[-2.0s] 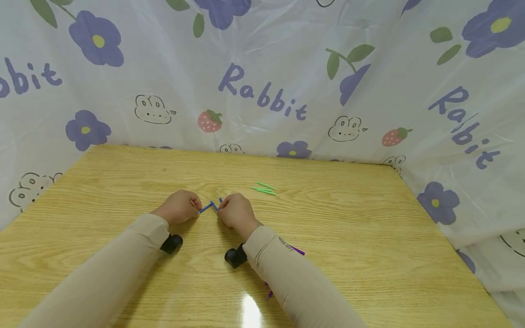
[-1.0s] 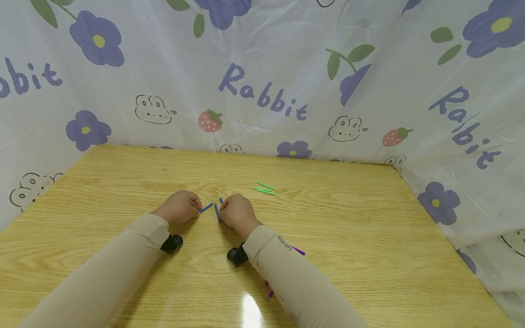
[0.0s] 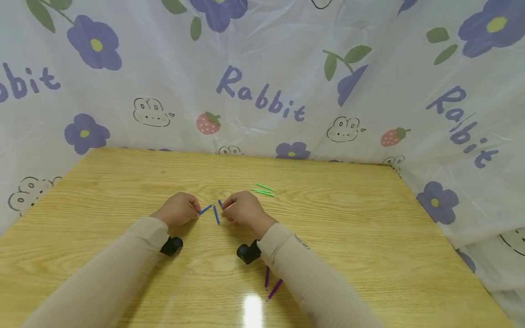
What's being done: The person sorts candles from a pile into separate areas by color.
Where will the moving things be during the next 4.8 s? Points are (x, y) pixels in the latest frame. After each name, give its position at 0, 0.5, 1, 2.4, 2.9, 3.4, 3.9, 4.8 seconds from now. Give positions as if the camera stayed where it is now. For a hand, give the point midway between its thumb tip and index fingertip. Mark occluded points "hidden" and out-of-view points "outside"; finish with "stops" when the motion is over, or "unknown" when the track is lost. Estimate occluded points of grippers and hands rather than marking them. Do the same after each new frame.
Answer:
left hand: (193, 214) (194, 214) (197, 212) (247, 241) (257, 255) (261, 261) (263, 266) (263, 265)
right hand: (216, 211) (228, 204) (247, 213) (281, 236) (285, 240) (286, 244) (287, 248) (288, 248)

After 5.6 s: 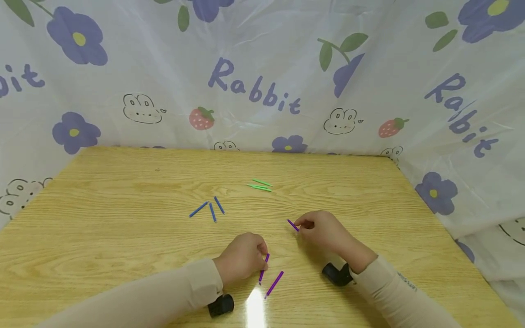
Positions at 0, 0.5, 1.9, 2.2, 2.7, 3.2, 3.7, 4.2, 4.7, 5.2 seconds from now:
purple candle: (296, 229) (308, 219) (323, 204) stops
right hand: (291, 227) (301, 217) (316, 205) (318, 205) (317, 206) (316, 207) (317, 204) (310, 209) (293, 229) (280, 252)

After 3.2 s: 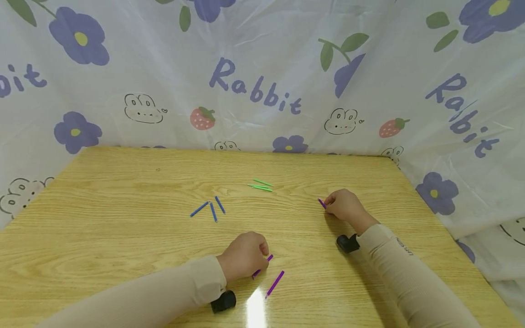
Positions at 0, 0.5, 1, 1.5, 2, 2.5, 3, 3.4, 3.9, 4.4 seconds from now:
right hand: (317, 207) (317, 204) (311, 209) (294, 229) (281, 252) (270, 271) (269, 280) (269, 280) (271, 281) (273, 281)

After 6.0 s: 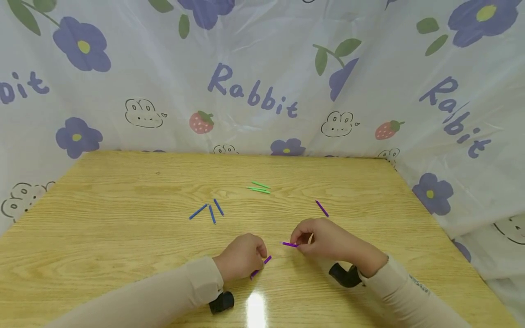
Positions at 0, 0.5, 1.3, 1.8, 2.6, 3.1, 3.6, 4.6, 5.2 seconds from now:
purple candle: (294, 246) (303, 232) (321, 211) (328, 206) stops
purple candle: (261, 267) (261, 267) (261, 267) (261, 267) (261, 267) (262, 267) (265, 261) (261, 249) (273, 233)
left hand: (256, 261) (255, 263) (256, 261) (256, 262) (256, 262) (256, 263) (255, 262) (257, 247) (268, 229)
right hand: (288, 245) (296, 231) (313, 211) (319, 207) stops

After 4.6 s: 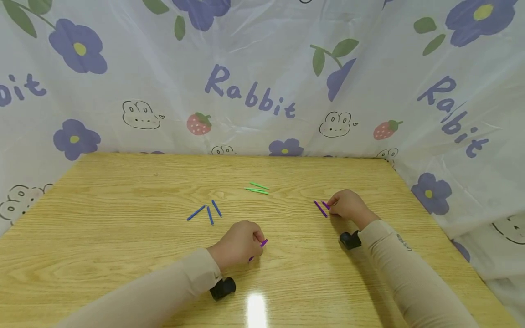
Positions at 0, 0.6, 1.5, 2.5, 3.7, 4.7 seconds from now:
purple candle: (258, 251) (271, 234) (297, 212) (309, 205) (314, 207) (315, 207)
left hand: (255, 248) (266, 230) (291, 208) (302, 201) (306, 202) (307, 202)

